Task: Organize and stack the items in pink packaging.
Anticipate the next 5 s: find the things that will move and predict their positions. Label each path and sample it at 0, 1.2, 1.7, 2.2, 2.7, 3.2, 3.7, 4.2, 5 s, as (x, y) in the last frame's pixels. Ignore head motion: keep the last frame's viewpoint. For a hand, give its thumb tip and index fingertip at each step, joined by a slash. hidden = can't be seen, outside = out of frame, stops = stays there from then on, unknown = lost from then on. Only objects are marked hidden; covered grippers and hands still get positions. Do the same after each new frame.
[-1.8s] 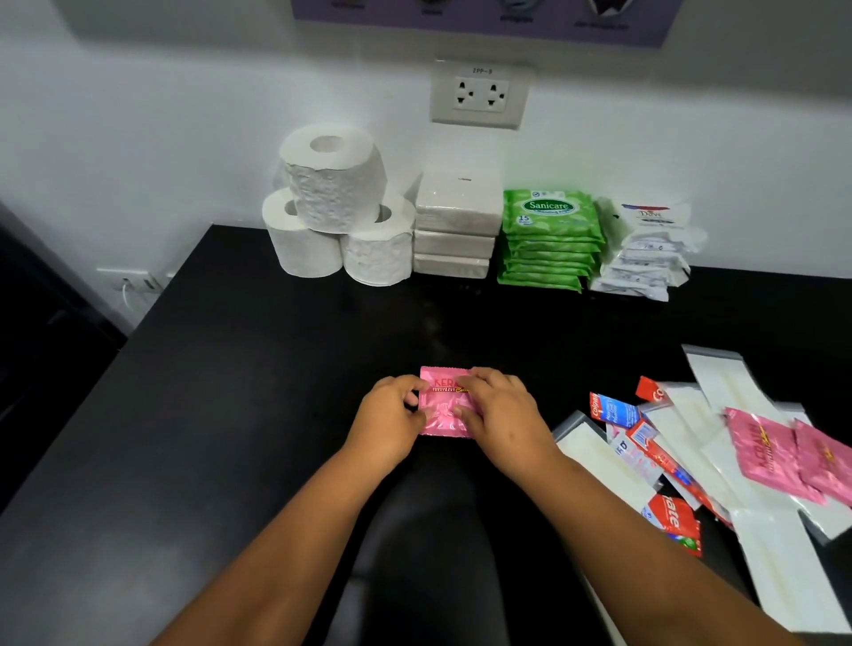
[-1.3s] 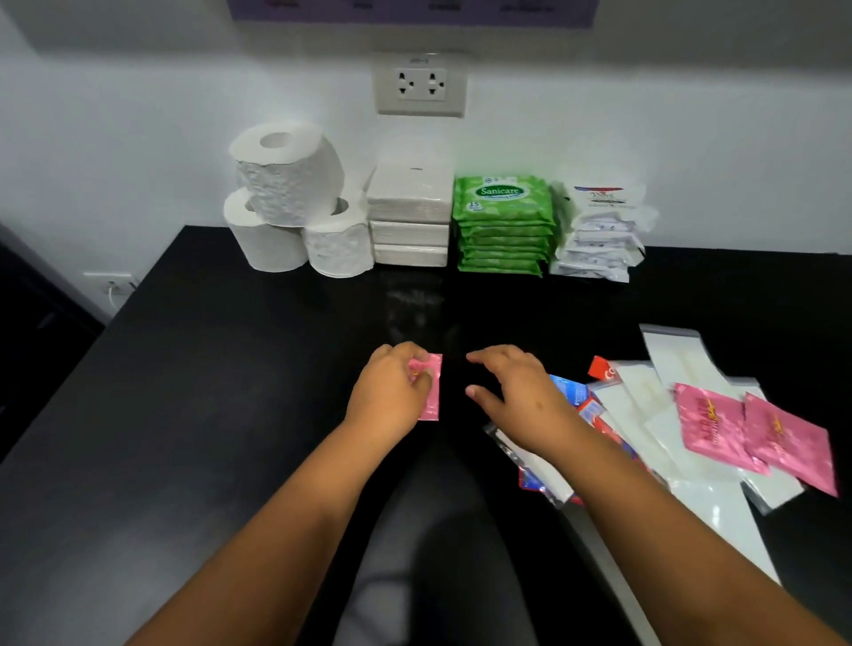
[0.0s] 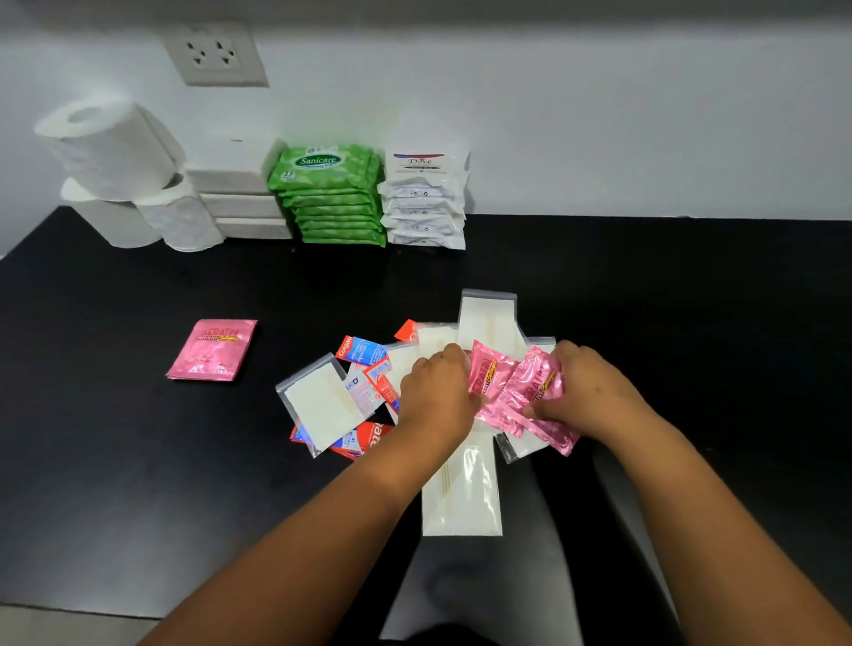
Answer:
small stack of pink sachets: (213, 349) (213, 349) (213, 349) (213, 349) (211, 370) (243, 361) (361, 310) hidden hidden
pink Keratin sachet: (494, 384) (75, 316) (99, 310) (214, 335) (202, 334) (235, 327) (357, 280) (477, 284) (494, 231)
pink Keratin sachet: (539, 397) (215, 334) (213, 341) hidden hidden hidden hidden hidden hidden
left hand: (484, 389)/(463, 363) (51, 310)/(41, 306) (80, 307)/(72, 287) (200, 320)/(195, 290) (191, 343)/(188, 313) (212, 364)/(218, 319) (337, 317)/(336, 276) (456, 315)/(457, 279) (473, 275)/(454, 256)
right hand: (523, 413)/(549, 372) (222, 333)/(234, 326) (217, 338)/(252, 316) (219, 334)/(244, 314) (190, 361)/(228, 304) (245, 359)/(261, 314) (367, 311)/(375, 276) (494, 311)/(489, 292) (508, 252)/(509, 240)

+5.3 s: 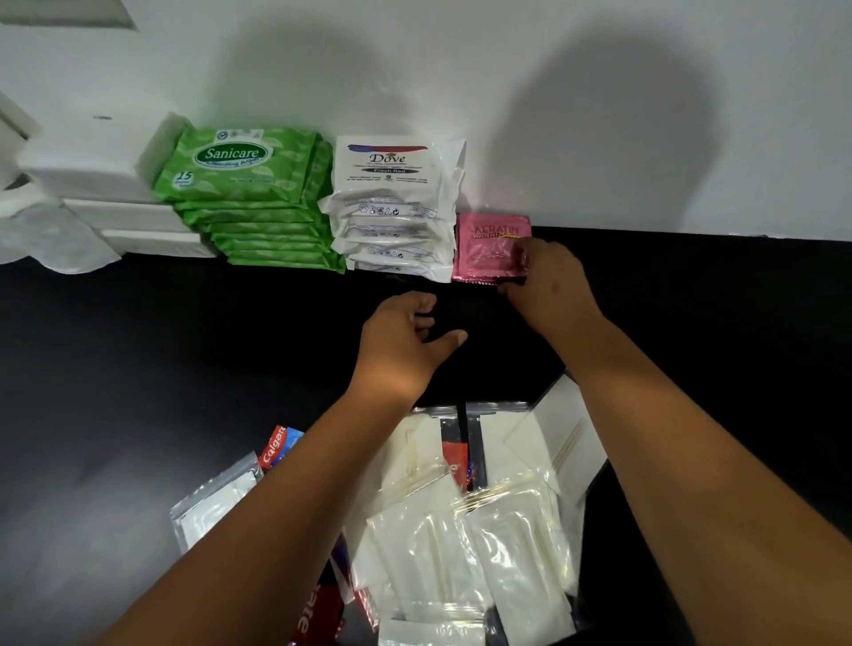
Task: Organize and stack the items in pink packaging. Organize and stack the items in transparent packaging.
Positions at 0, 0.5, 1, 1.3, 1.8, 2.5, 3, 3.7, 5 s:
clear packet with white tissue: (426, 546) (426, 546) (426, 546) (416, 559) (364, 542) (101, 447) (22, 463) hidden hidden
clear packet with white tissue: (566, 433) (566, 433) (540, 430) (539, 423) (466, 394) (221, 411) (108, 442) (85, 441) (28, 492)
clear packet with white tissue: (217, 506) (217, 506) (217, 506) (217, 506) (217, 506) (217, 506) (217, 506) (217, 506) (238, 559)
left hand: (462, 331)/(433, 298) (450, 359)/(437, 334) (429, 532)/(386, 458) (412, 543)/(381, 496) (331, 516)/(312, 513) (78, 431)/(99, 381) (24, 438)/(35, 396) (37, 447)/(55, 422) (237, 555)/(187, 501)
right hand: (509, 281)/(516, 261) (537, 355)/(566, 320) (526, 462)/(581, 405) (529, 448)/(567, 400) (462, 428)/(473, 395) (180, 423)/(208, 395) (78, 437)/(104, 400) (87, 420)/(114, 364) (382, 494)/(434, 451)

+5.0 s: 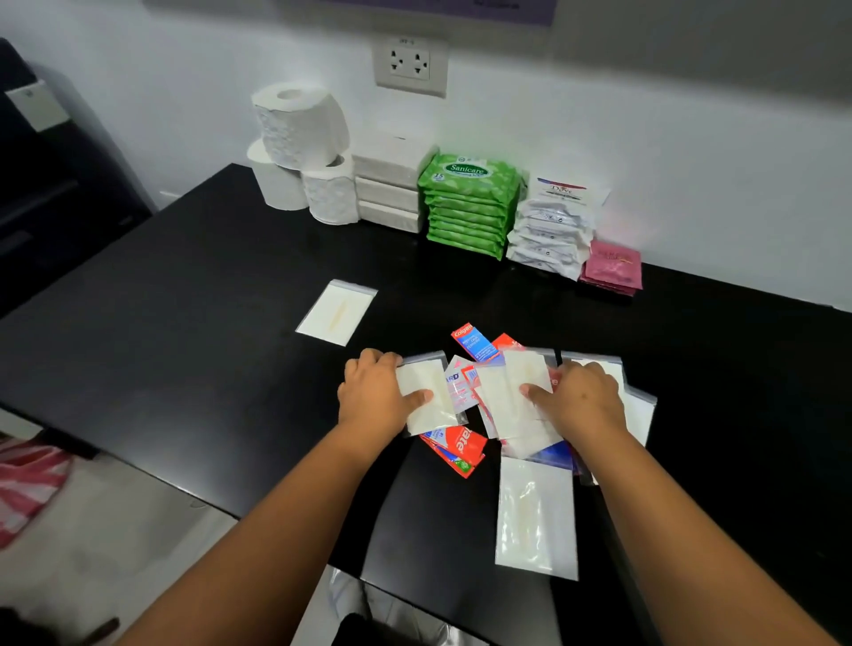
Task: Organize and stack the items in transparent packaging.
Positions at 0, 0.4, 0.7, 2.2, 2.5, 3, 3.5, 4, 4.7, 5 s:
clear packet with white tissue: (427, 393) (423, 395) (416, 388) (339, 307) (330, 305) hidden hidden hidden hidden hidden
clear packet with white tissue: (530, 386) (535, 385) (538, 374) (399, 305) (373, 303) (338, 306) (341, 296) (339, 309) stops
clear packet with white tissue: (509, 406) (509, 406) (509, 406) (509, 406) (509, 406) (509, 406) (509, 406) (509, 406) (519, 387) (453, 347)
clear packet with white tissue: (608, 435) (608, 435) (608, 435) (608, 435) (608, 435) (608, 435) (608, 435) (623, 432) (610, 410) (551, 363)
left hand: (428, 390)/(399, 354) (425, 396)/(389, 367) (415, 382)/(399, 376) (340, 305)/(323, 291) (331, 282)/(322, 278) (324, 299)/(321, 288) (353, 294)/(350, 288) (501, 384)/(475, 353) (507, 394)/(489, 351) (442, 353)/(422, 295)
right hand: (523, 382)/(556, 373) (524, 391)/(556, 377) (528, 388)/(544, 378) (394, 312)/(407, 318) (368, 311)/(377, 310) (343, 310)/(377, 284) (380, 313)/(401, 302) (603, 415)/(644, 398) (604, 410)/(614, 401) (556, 365)/(562, 365)

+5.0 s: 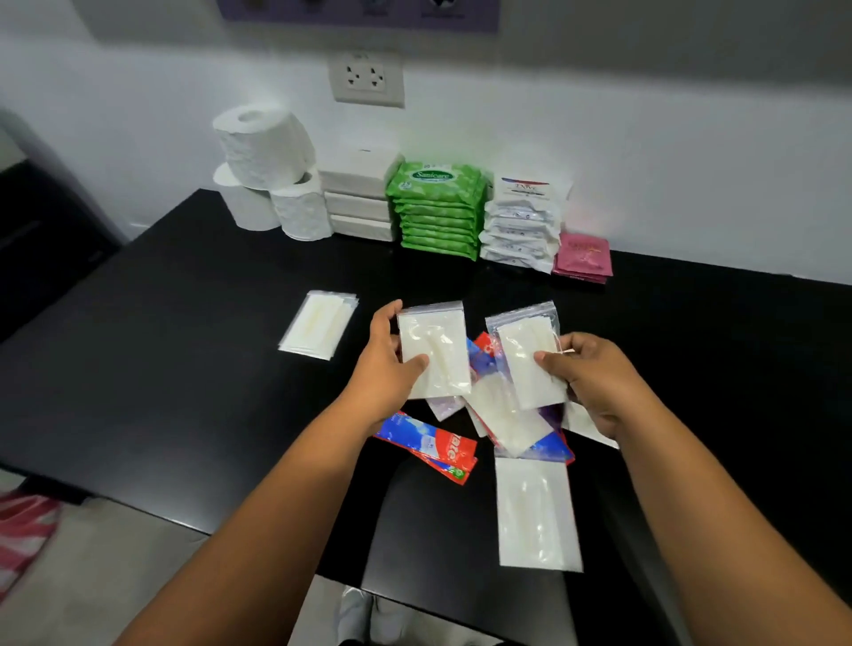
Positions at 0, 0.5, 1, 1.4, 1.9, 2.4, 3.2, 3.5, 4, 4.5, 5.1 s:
clear packet with white tissue: (434, 350) (315, 309) (318, 321) hidden hidden hidden hidden hidden hidden hidden hidden
clear packet with white tissue: (528, 356) (408, 327) (374, 322) (320, 310) (319, 322) stops
clear packet with white tissue: (509, 414) (509, 414) (509, 414) (509, 414) (509, 414) (509, 414) (518, 419) (557, 409) (558, 420) (524, 387) (359, 322)
clear packet with white tissue: (537, 512) (537, 512) (537, 512) (537, 512) (537, 512) (537, 512) (537, 512) (539, 553) (526, 530) (434, 433) (276, 316)
left hand: (424, 357)/(399, 302) (304, 307)/(292, 286) (308, 319)/(292, 300) (302, 296)/(294, 287) (299, 315)/(295, 307) (311, 297)/(304, 294) (476, 423)/(454, 397) (556, 521)/(500, 457) (534, 506)/(506, 471) (418, 414)/(421, 371) (269, 312)/(236, 270)
right hand: (535, 357)/(540, 357) (407, 326)/(421, 334) (373, 318)/(385, 321) (323, 306)/(334, 307) (327, 314)/(344, 308) (360, 315)/(375, 313) (526, 425)/(551, 409) (564, 414)/(580, 414) (567, 427)/(589, 428) (527, 403)/(551, 400) (365, 333)/(382, 325)

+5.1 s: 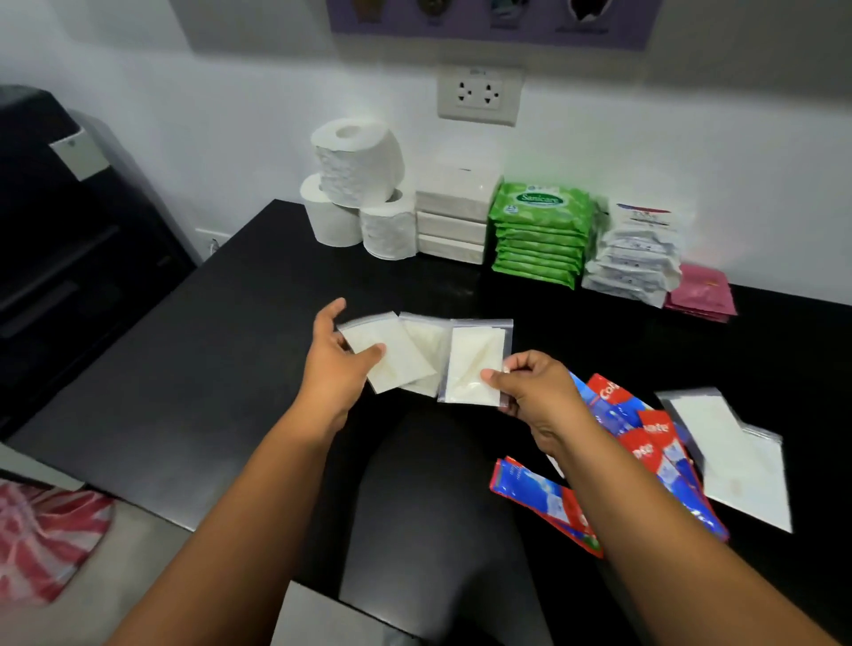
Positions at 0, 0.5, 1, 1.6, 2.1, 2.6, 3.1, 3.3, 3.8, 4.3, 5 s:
clear packet with white tissue: (475, 362) (413, 345) (431, 350) hidden hidden hidden hidden hidden hidden hidden hidden
clear packet with white tissue: (386, 352) (346, 307) (399, 328) (420, 349) (418, 348) (418, 348) (418, 348) (418, 348) (418, 348) hidden hidden
clear packet with white tissue: (706, 426) (706, 426) (706, 426) (706, 426) (709, 427) (713, 427) (722, 414) (730, 391) (606, 337) (443, 336) (404, 350)
clear packet with white tissue: (751, 478) (751, 478) (751, 478) (751, 478) (751, 478) (735, 476) (735, 472) (741, 459) (715, 363) (567, 343) (439, 335)
left hand: (381, 348)/(346, 300) (334, 297)/(311, 278) (387, 315)/(377, 299) (408, 336)/(395, 316) (570, 351)/(550, 330) (718, 421)/(675, 379) (722, 423)/(700, 386) (721, 397)/(704, 353) (592, 337)/(555, 279) (437, 331)/(413, 294) (390, 323)/(389, 327)
right hand: (481, 374)/(503, 368) (418, 351)/(436, 349) (429, 347)/(454, 349) (490, 356)/(506, 359) (652, 398)/(660, 396) (758, 465)/(773, 423) (757, 456)/(780, 438) (766, 429)/(782, 417) (737, 350)/(741, 343) (585, 320)/(580, 310) (451, 308)/(451, 306)

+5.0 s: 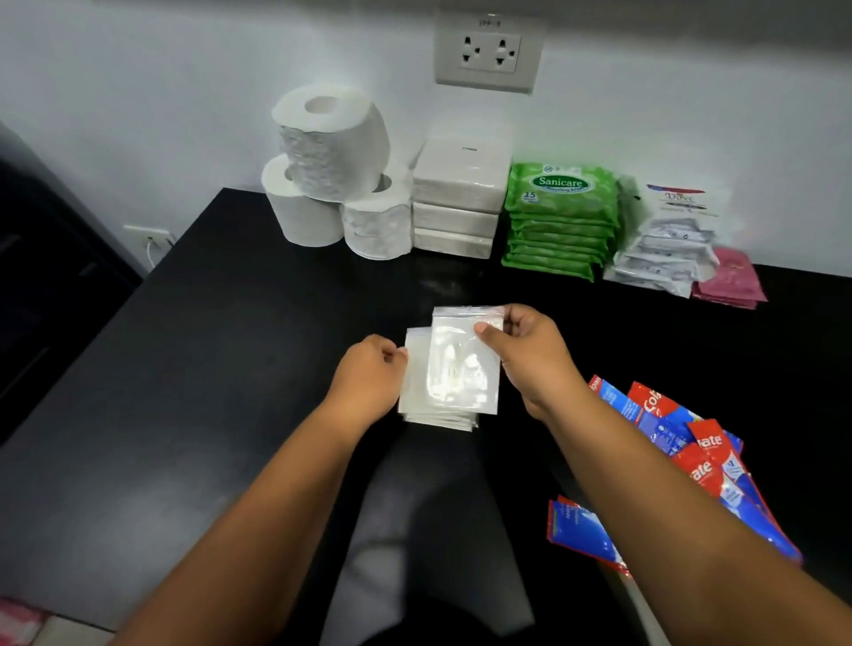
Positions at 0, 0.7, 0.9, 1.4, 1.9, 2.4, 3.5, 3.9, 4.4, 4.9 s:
clear packet with white tissue: (465, 360) (448, 371) (452, 371) (447, 368) (439, 367) (436, 366) (462, 355) (471, 333) (461, 336) (481, 330)
left hand: (401, 347)/(398, 349) (419, 363)/(421, 381) (425, 371)/(427, 381) (423, 379)/(423, 382) (420, 382)/(420, 386) (433, 399)/(408, 306) (473, 362)/(454, 331) (478, 351)/(462, 319) (480, 357)/(453, 320) (492, 338)/(479, 318)
right hand: (476, 327)/(475, 324) (461, 361)/(494, 369) (456, 370)/(484, 380) (441, 370)/(467, 355) (427, 372)/(458, 346) (456, 377)/(426, 298) (491, 302)/(490, 314) (528, 284)/(492, 310) (498, 293)/(487, 303) (508, 297)/(505, 296)

